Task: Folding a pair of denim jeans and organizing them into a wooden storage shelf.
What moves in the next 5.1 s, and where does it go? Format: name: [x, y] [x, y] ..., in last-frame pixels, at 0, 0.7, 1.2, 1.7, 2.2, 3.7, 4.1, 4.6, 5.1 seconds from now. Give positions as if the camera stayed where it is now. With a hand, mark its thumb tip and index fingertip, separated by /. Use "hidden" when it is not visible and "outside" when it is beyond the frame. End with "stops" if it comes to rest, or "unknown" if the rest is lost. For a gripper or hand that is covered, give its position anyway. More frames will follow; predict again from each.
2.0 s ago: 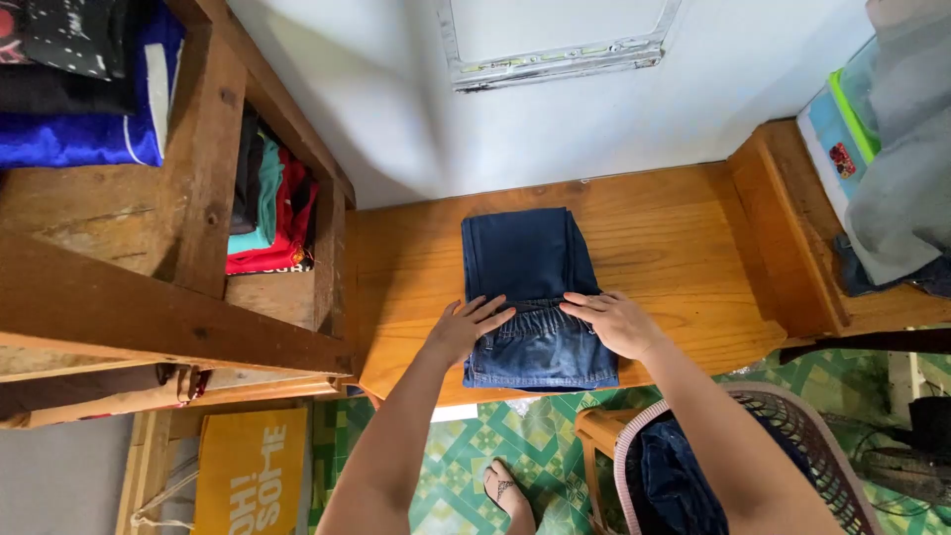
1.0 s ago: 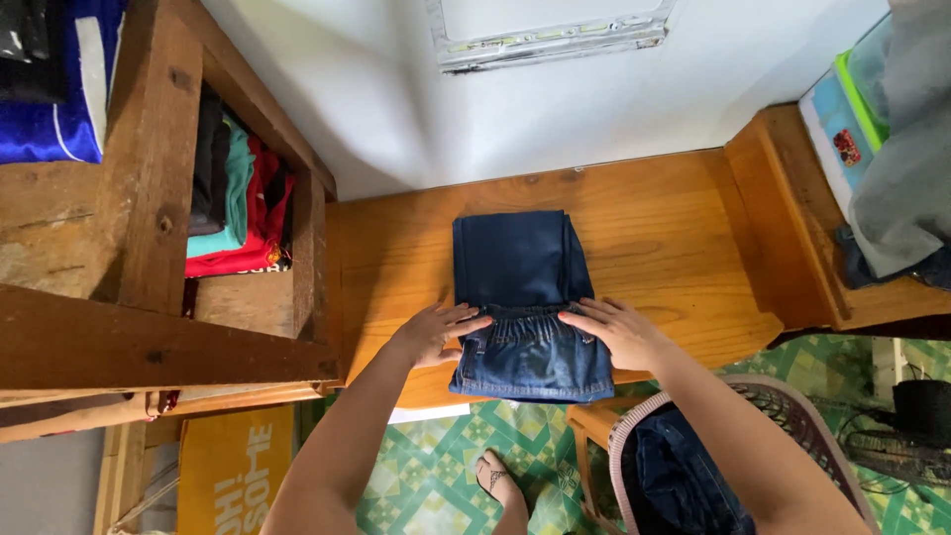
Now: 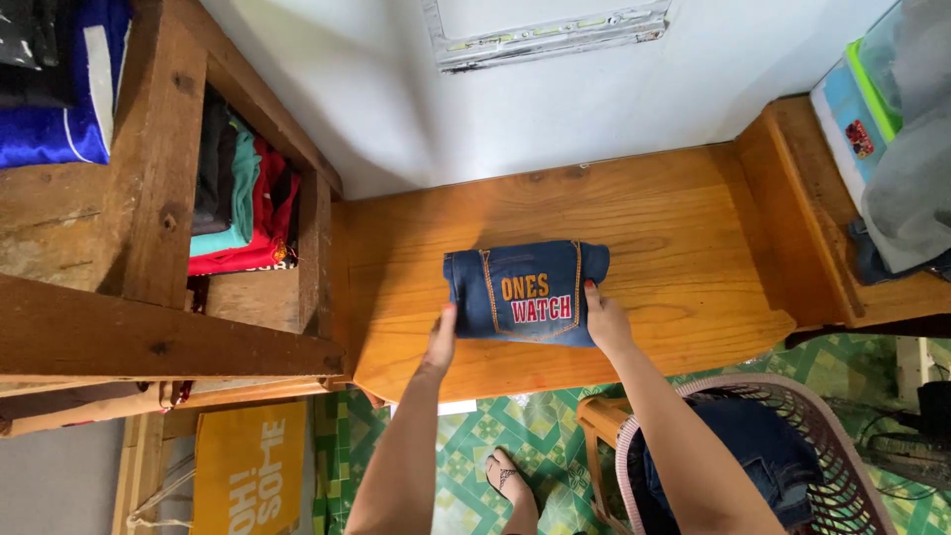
dark denim jeans with ONES WATCH pocket lettering: [525, 293] [536, 305] [532, 303] [533, 302] [533, 302] [531, 328] [522, 377] [483, 479] [355, 508]
left hand: [452, 305]/[445, 316] [504, 291]/[485, 253] [525, 283]/[521, 251] [531, 284]/[500, 252] [530, 287]/[498, 252] [507, 304]/[451, 290] [495, 350]/[446, 345] [459, 447]/[443, 463] [322, 497]/[333, 528]
right hand: [584, 280]/[580, 318] [587, 269]/[593, 244] [535, 277]/[541, 247] [541, 286]/[563, 249] [543, 291]/[581, 257] [560, 307]/[587, 282] [549, 360]/[586, 332] [498, 466]/[536, 427] [374, 480]/[395, 436]

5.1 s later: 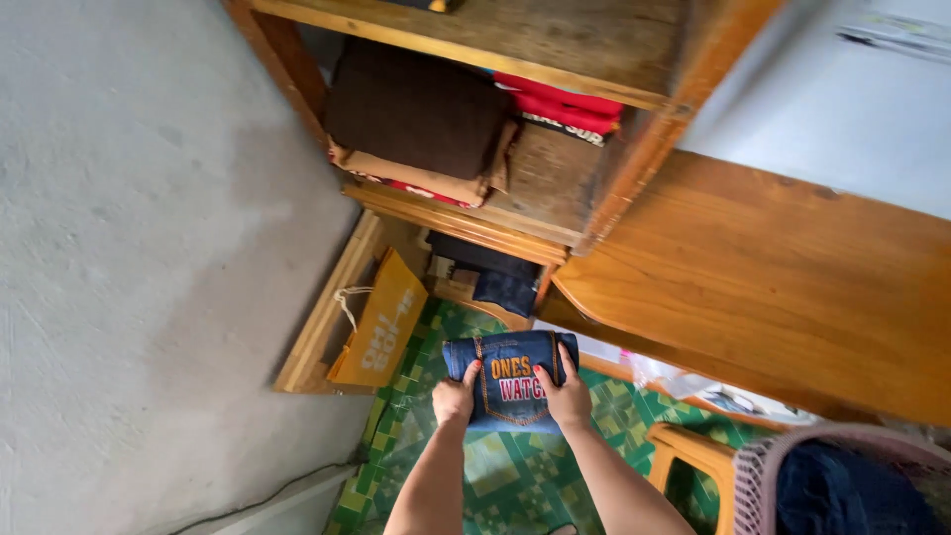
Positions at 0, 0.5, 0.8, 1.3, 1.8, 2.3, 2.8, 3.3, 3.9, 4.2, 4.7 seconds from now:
dark denim jeans with ONES WATCH pocket lettering: [511, 380] [468, 307] [468, 279] [477, 266] [484, 272] [487, 267] [499, 222] [510, 219] [490, 255] stops
left hand: [481, 359]/[462, 394] [441, 309]/[425, 308] [436, 279]/[425, 271] [438, 265]/[428, 255] [442, 272]/[426, 257] [440, 271]/[431, 256] [454, 203]/[447, 191] [468, 215]/[455, 196] [485, 273]/[465, 246] [533, 302]/[525, 275] [562, 311]/[563, 287]
right hand: [535, 366]/[559, 342] [483, 320]/[513, 283] [486, 293]/[511, 262] [498, 290]/[517, 258] [504, 292]/[518, 272] [510, 294]/[519, 273] [529, 233]/[529, 226] [532, 239]/[531, 221] [503, 290]/[493, 275] [540, 316]/[537, 303] [565, 314]/[574, 299]

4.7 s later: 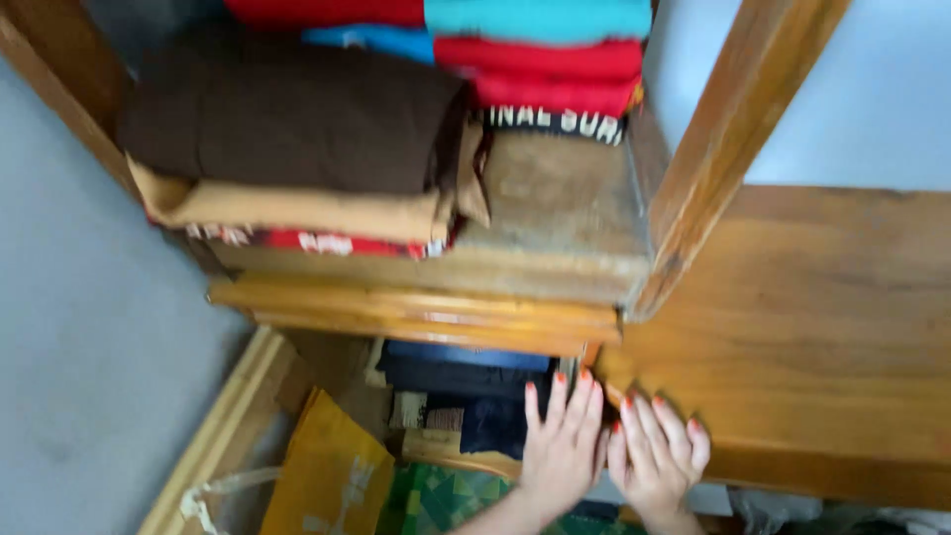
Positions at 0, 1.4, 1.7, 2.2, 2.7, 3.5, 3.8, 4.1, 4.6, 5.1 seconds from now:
left hand: [608, 429]/[599, 387] outside outside outside outside outside outside outside outside outside
right hand: [619, 433]/[624, 403] outside outside outside outside outside outside outside outside unknown

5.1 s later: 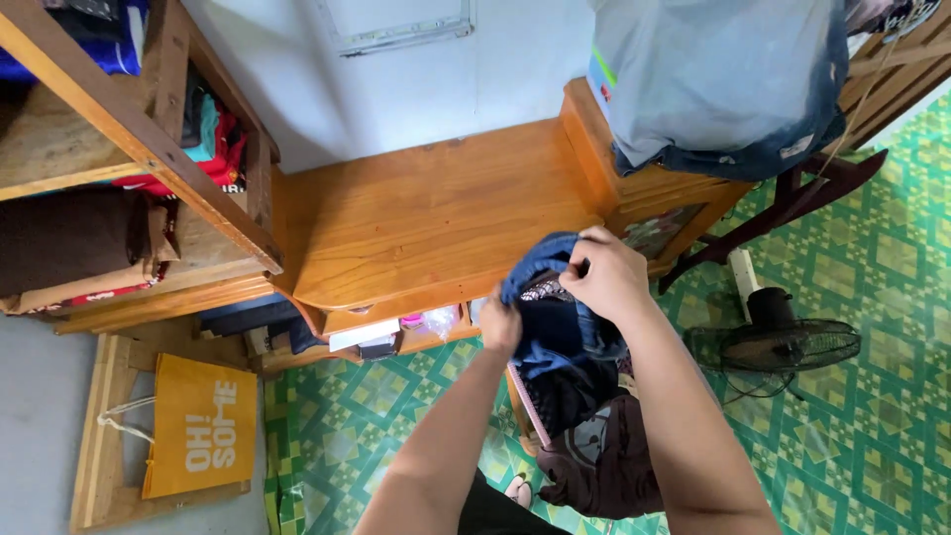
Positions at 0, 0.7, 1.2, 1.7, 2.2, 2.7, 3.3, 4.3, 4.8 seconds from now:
blue jeans with small pink tag: [557, 297] [455, 223] [432, 204] [438, 251] [435, 239] [428, 231] [424, 241] [460, 293] [444, 300]
left hand: [510, 296]/[512, 283] [411, 220]/[411, 213] [361, 200]/[337, 183] [428, 267]/[421, 262] [481, 257]/[481, 240] [483, 250]/[486, 221] [475, 220]/[477, 199] [418, 278]/[413, 289] [326, 275]/[319, 282]
right hand: [569, 271]/[578, 271] [562, 165]/[566, 166] [502, 206]/[502, 202] [512, 267]/[519, 257] [512, 245]/[534, 241] [480, 230]/[489, 225] [474, 219]/[492, 186] [508, 263]/[516, 271] [587, 249]/[595, 249]

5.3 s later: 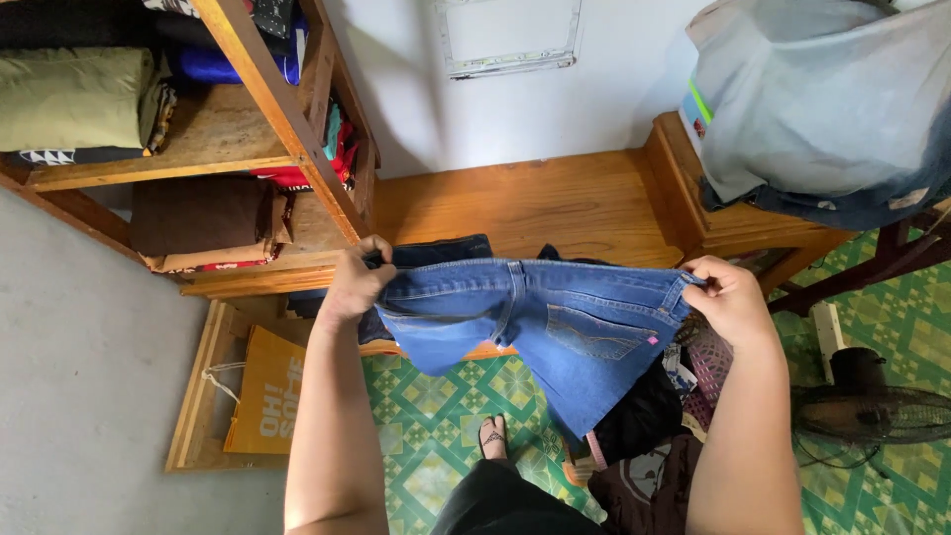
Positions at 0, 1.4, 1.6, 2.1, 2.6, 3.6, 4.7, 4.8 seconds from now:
blue jeans with small pink tag: [520, 312] [492, 358] [489, 353] [490, 347] [504, 338] [524, 367] stops
left hand: [392, 274]/[394, 266] [429, 283]/[422, 273] [415, 272]/[415, 267] [415, 248]/[415, 246] [423, 255]/[426, 253] [528, 313]/[526, 302] [512, 289]/[516, 295] [511, 289]/[515, 290]
right hand: [684, 289]/[691, 295] [594, 409]/[578, 369] [594, 372]/[603, 370] [579, 408]/[580, 368] [599, 306]/[587, 301] [588, 274]/[578, 266] [541, 301]/[543, 305] [545, 301]/[543, 310]

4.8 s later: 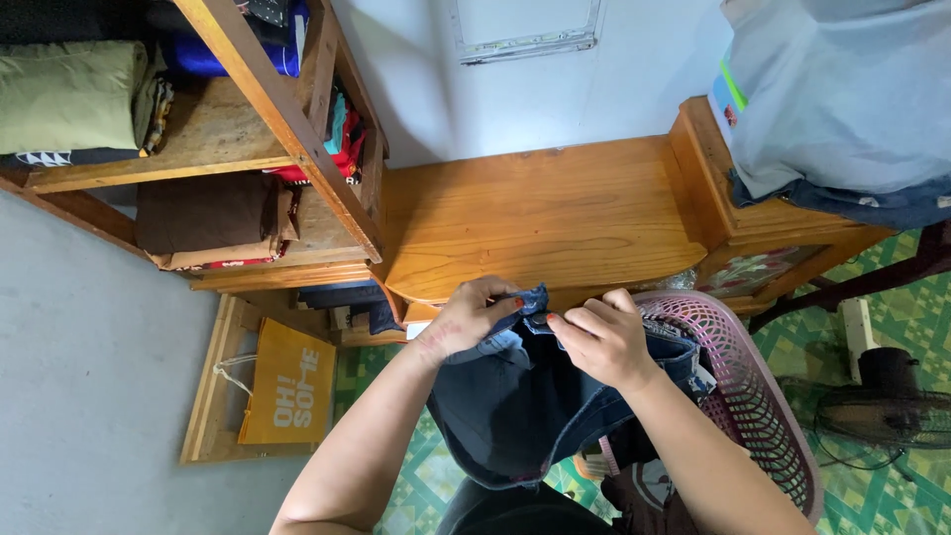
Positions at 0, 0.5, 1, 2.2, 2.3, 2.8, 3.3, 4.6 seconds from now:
blue jeans with small pink tag: [532, 392] [538, 402] [533, 403] [532, 402] [533, 403] [543, 394] stops
left hand: [519, 299]/[523, 301] [538, 324]/[535, 312] [543, 326]/[535, 314] [530, 314]/[529, 309] [527, 304]/[529, 298] [526, 298]/[531, 293] [537, 312]/[548, 302] [534, 314]/[543, 312]
right hand: [554, 317]/[552, 326] [553, 313]/[555, 330] [551, 323]/[547, 291] [546, 314]/[546, 308] [546, 309]/[547, 302] [548, 300]/[554, 301] [561, 313]/[557, 312] [555, 318]/[550, 327]

